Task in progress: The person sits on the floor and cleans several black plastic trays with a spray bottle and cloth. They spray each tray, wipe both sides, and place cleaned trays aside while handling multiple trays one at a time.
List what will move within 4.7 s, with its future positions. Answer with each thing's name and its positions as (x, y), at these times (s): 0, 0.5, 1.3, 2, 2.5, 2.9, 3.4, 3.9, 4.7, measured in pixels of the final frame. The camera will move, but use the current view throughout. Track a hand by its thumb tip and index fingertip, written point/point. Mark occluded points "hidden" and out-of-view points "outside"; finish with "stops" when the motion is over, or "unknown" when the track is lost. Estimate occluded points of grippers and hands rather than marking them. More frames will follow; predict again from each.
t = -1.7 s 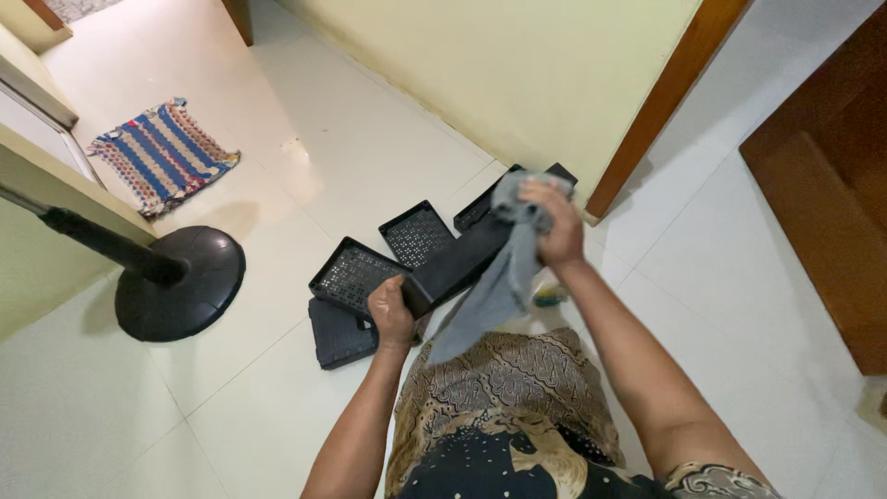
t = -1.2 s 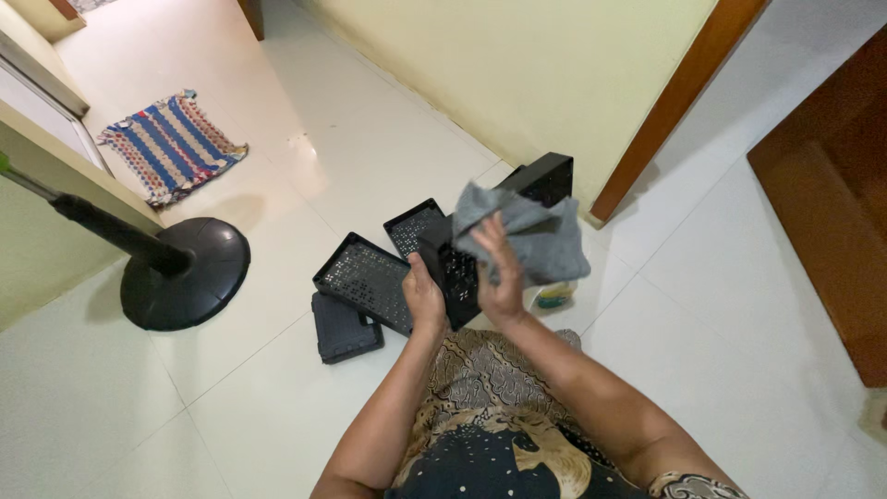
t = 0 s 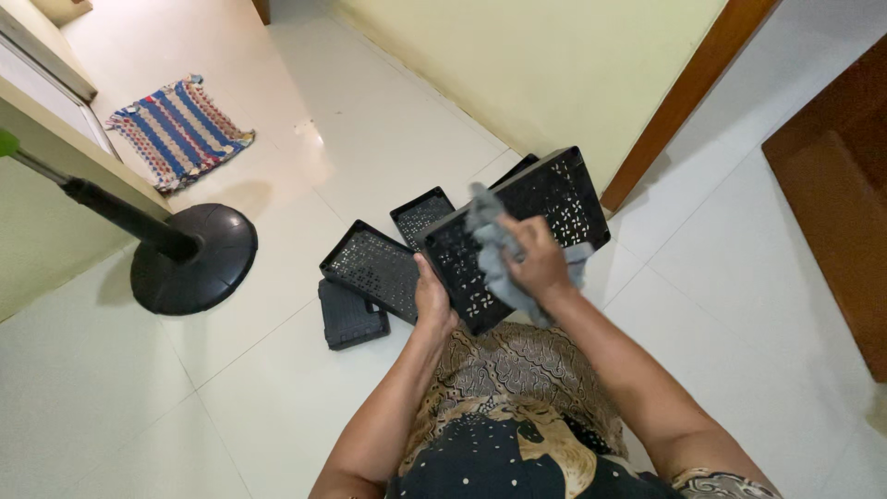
black perforated plastic tray: (516, 238) (512, 222) (510, 214) (527, 202) (559, 242) (551, 203) (600, 293) (523, 306) (558, 294)
gray cleaning cloth: (510, 256) (518, 253) (482, 257) hidden hidden (499, 350) (615, 220) (602, 257) (572, 283)
left hand: (416, 256)/(451, 254) (421, 242)/(456, 237) (420, 243)/(458, 244) (532, 312)/(489, 299) (517, 344)/(486, 323) (532, 286)/(515, 290) (469, 317)/(469, 306) (417, 257)/(428, 240) (480, 301)/(465, 252)
right hand: (499, 248)/(500, 220) (477, 263)/(484, 234) (473, 274)/(479, 250) (551, 221)/(531, 221) (595, 202)/(577, 197) (540, 253)/(523, 253) (659, 237)/(628, 231) (621, 272)/(600, 270) (485, 259)/(497, 233)

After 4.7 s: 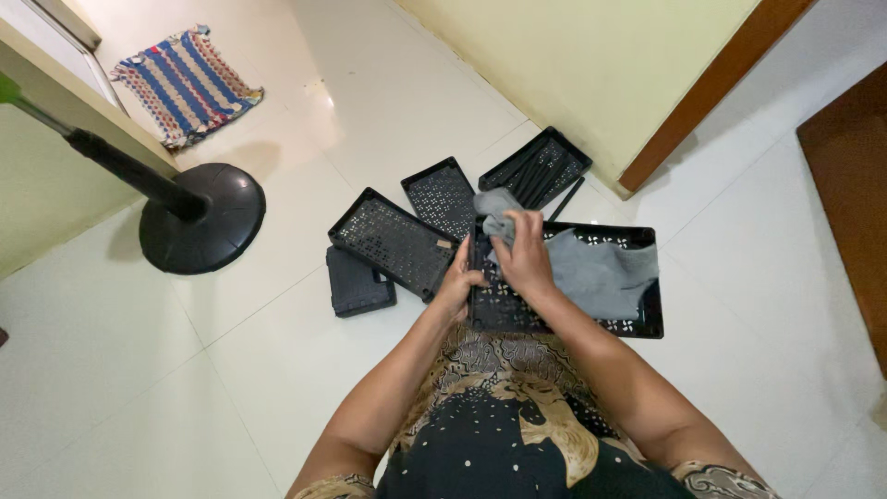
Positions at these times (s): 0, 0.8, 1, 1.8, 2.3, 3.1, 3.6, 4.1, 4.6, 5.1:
black perforated plastic tray: (565, 279) (560, 284) (544, 271) (548, 279) (531, 248) (570, 270) (526, 220) (624, 274) (672, 296) (654, 301)
gray cleaning cloth: (582, 269) (570, 288) (558, 282) (577, 261) (592, 233) (631, 288) (640, 327) (621, 364) (632, 343) (633, 324)
left hand: (486, 281)/(473, 231) (497, 293)/(484, 232) (479, 288)/(463, 227) (473, 291)/(460, 232) (470, 279)/(443, 219) (509, 291)/(486, 228) (491, 252)/(445, 228) (567, 283)/(538, 236) (500, 262)/(495, 256) (480, 255)/(474, 253)
right hand: (494, 239)/(508, 213) (494, 290)/(497, 267) (510, 322)/(501, 305) (507, 268)/(488, 241) (561, 254)/(563, 239) (585, 306)/(590, 301) (619, 293)/(622, 308) (656, 303)/(635, 305) (675, 295)/(653, 288) (654, 284)/(635, 284)

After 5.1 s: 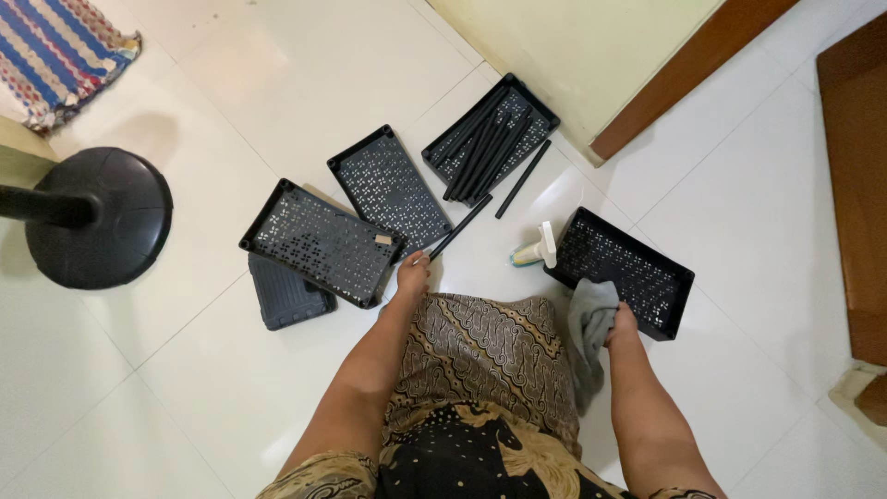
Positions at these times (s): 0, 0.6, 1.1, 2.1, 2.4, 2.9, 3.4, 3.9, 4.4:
black perforated plastic tray: (621, 272) (628, 254) stops
gray cleaning cloth: (590, 333) (552, 281) (492, 271) (499, 252) stops
spray bottle with white trigger: (535, 249) (535, 249) (535, 249) (535, 249) (535, 249) (535, 249) (535, 249) (535, 249) (533, 224)
bunch of black rods: (485, 151) (485, 151) (485, 151) (491, 128) (491, 135) (495, 142) (535, 162) (516, 175) (523, 181)
left hand: (428, 255)/(423, 249) (379, 245)/(378, 239) (419, 241)/(419, 227) (472, 134)/(457, 103) (481, 136)/(459, 108) (495, 144)/(481, 132) (518, 171)/(515, 153) (468, 176)/(471, 171) (473, 171)/(462, 157)
right hand: (615, 289)/(595, 287) (579, 259)/(574, 258) (483, 240)/(486, 234) (495, 125)/(503, 122) (484, 123)/(505, 125) (478, 127)/(489, 133) (511, 154)/(543, 161) (502, 169)/(539, 153) (528, 224)/(538, 213)

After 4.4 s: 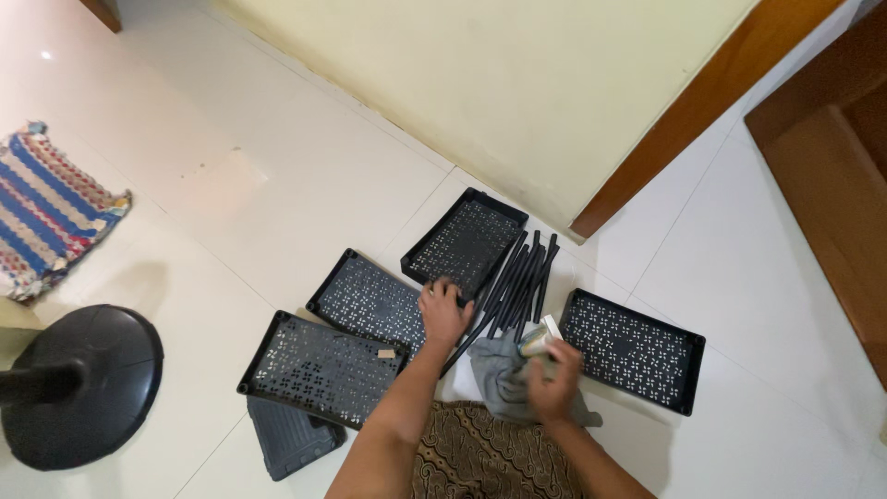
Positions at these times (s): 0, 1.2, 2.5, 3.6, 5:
black perforated plastic tray: (466, 247) (474, 309) (458, 294) (457, 274) (445, 297)
spray bottle with white trigger: (541, 341) (545, 409) outside outside outside
left hand: (470, 305)/(456, 294) outside (394, 442)/(381, 399) (369, 392)/(394, 372) (452, 414)/(421, 383)
right hand: (539, 357)/(547, 345) (564, 369)/(575, 354) (541, 450)/(543, 426) (580, 455)/(585, 443) (529, 492)/(531, 463)

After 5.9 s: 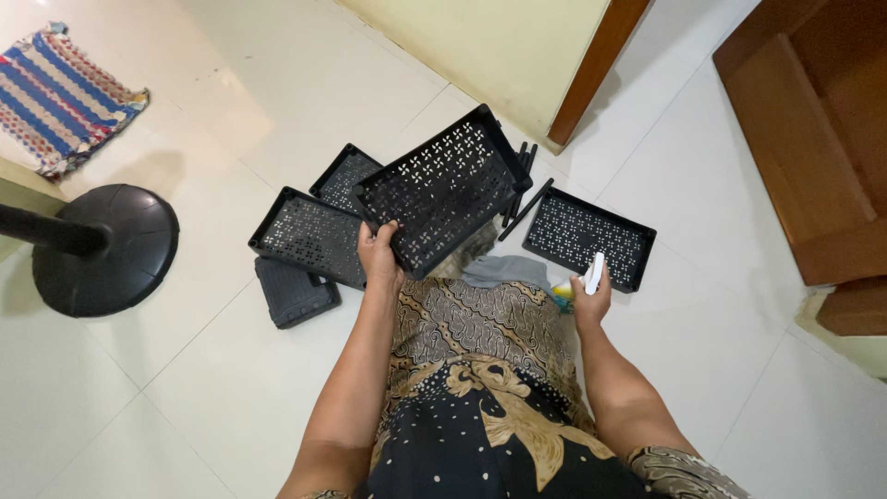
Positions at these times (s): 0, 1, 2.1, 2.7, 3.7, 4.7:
black perforated plastic tray: (442, 190) (452, 185) (468, 156) (484, 174) (488, 188) (446, 164)
gray cleaning cloth: (502, 269) (487, 276) (452, 251) (480, 234) (485, 249) (450, 231)
spray bottle with white trigger: (582, 283) (590, 311) stops
left hand: (395, 223)/(387, 212) (393, 231)/(384, 212) (407, 196)/(391, 175) (412, 207)/(401, 182) (389, 200)/(395, 187) (368, 187)/(363, 164)
right hand: (572, 273)/(608, 258) (525, 270)/(522, 270) (417, 224)/(407, 194) (450, 182)/(447, 161) (416, 223)/(390, 205) (415, 243)/(401, 247)

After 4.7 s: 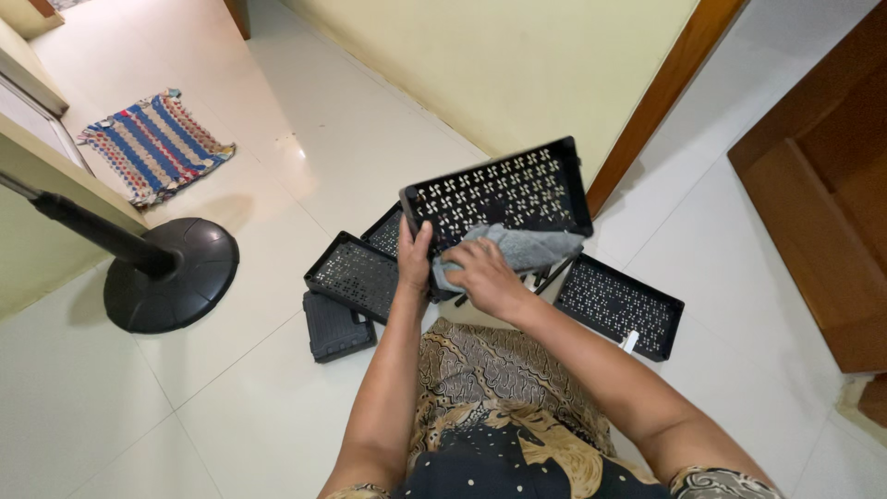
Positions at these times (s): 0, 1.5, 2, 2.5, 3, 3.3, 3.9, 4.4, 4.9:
black perforated plastic tray: (496, 211) (479, 186) (479, 200) (502, 203) (500, 199) (500, 195) (498, 196) (491, 194) (498, 214)
gray cleaning cloth: (513, 249) (523, 216) (522, 232) (524, 242) (514, 248) (533, 236) (534, 234) (528, 232) (511, 245)
left hand: (428, 224)/(423, 206) (421, 231)/(404, 208) (425, 235)/(409, 216) (429, 241)/(418, 211) (428, 231)/(420, 209) (425, 228)/(416, 205) (429, 227)/(419, 207) (419, 217)/(415, 203) (437, 224)/(431, 215)
right hand: (464, 275)/(451, 279) (489, 254)/(475, 259) (480, 269)/(469, 269) (480, 254)/(464, 254) (469, 281)/(452, 284) (493, 275)/(474, 266) (483, 276)/(467, 283) (495, 265)/(482, 273) (474, 241)/(460, 241)

